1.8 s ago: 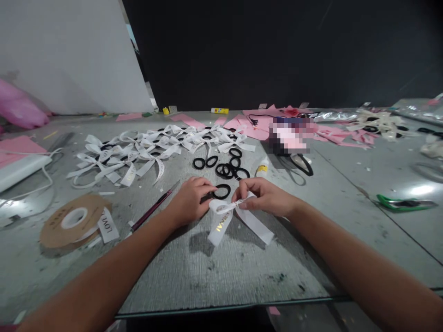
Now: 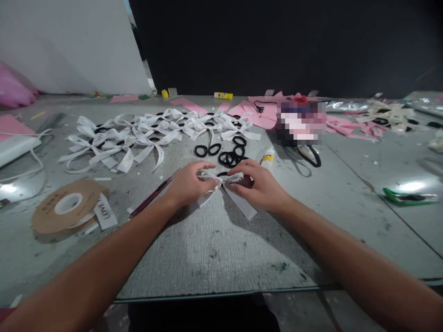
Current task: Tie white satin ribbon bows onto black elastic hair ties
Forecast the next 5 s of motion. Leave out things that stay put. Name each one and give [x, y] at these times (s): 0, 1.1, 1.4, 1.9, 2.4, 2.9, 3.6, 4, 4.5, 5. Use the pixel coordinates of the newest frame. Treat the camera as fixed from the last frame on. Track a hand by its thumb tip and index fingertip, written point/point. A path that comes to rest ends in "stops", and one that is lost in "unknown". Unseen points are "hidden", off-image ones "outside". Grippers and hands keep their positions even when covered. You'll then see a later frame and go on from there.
left hand: [218, 181]/[216, 168] [217, 189]/[223, 182] [211, 178]/[214, 172] [211, 180]/[216, 170] [215, 186]/[223, 179] [215, 187]/[224, 181] [216, 187]/[223, 183] [215, 187]/[222, 186] [215, 184]/[219, 183] [213, 179]/[212, 182]
right hand: [231, 184]/[228, 175] [228, 185]/[223, 182] [232, 175]/[231, 174] [229, 186]/[225, 175] [231, 185]/[222, 179] [228, 189]/[221, 184] [224, 184]/[224, 183] [224, 184]/[224, 183] [223, 185]/[224, 177] [238, 169]/[235, 168]

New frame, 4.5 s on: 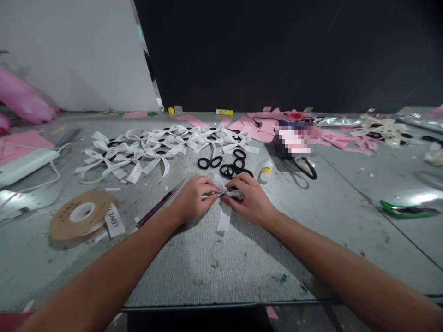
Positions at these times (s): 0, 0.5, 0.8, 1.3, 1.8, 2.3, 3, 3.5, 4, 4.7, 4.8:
white satin ribbon bow: [223, 196] [226, 194] [226, 194] [226, 197] [230, 202] [229, 200] [227, 201] [225, 204] stops
left hand: [217, 195]/[221, 194] [215, 191]/[215, 193] [220, 194]/[223, 194] [219, 198]/[225, 196] [225, 207]/[231, 207] [229, 187]/[229, 190] [223, 192]/[219, 192] [223, 194]/[219, 194] stops
right hand: [225, 196]/[225, 189] [239, 181]/[236, 180] [236, 182]/[235, 185] [233, 186]/[233, 192] [235, 198]/[230, 193] [233, 199]/[233, 198] [232, 201]/[230, 200] [228, 204]/[229, 201] stops

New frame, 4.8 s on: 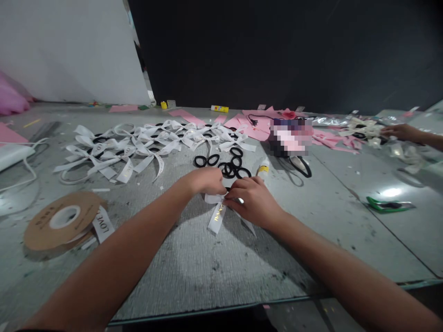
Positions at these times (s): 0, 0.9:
left hand: [220, 194]/[216, 194] [190, 146]/[182, 151]

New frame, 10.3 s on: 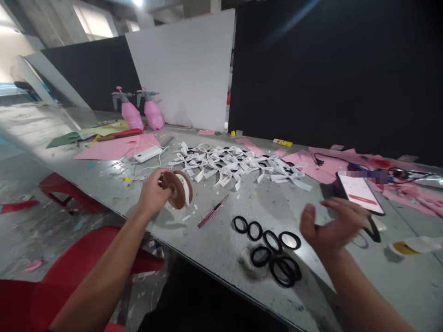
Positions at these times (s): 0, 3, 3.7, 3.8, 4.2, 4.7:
cardboard spool of white ribbon: [176, 189] [199, 228] [207, 229] [206, 221] [219, 219] [217, 221]
left hand: [170, 187]/[172, 173] [187, 227]/[189, 222] [198, 220]/[200, 218] [197, 214]/[198, 212] [210, 215]/[209, 205] [206, 223]/[206, 204]
right hand: [305, 207]/[320, 206] [281, 226]/[278, 186] [239, 234]/[249, 248] [236, 226]/[246, 248] [237, 225]/[245, 246] [231, 233]/[236, 249]

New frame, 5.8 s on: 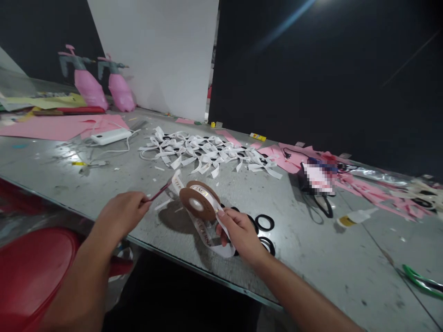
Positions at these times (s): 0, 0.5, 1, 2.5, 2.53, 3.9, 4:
slim maroon cutting tool: [161, 191] [161, 196] [182, 228] [191, 211] [190, 211] [175, 202] [178, 205]
left hand: [149, 204]/[148, 208] [151, 219]/[152, 209] [167, 272]/[186, 231] [192, 215]/[195, 220] [192, 215]/[196, 219] [180, 207]/[190, 197] [179, 209]/[191, 198]
right hand: [217, 210]/[219, 229] [220, 208]/[223, 228] [230, 207]/[223, 218] [224, 205]/[229, 198] [223, 205]/[228, 194] [208, 208]/[209, 219] [208, 208]/[212, 218]

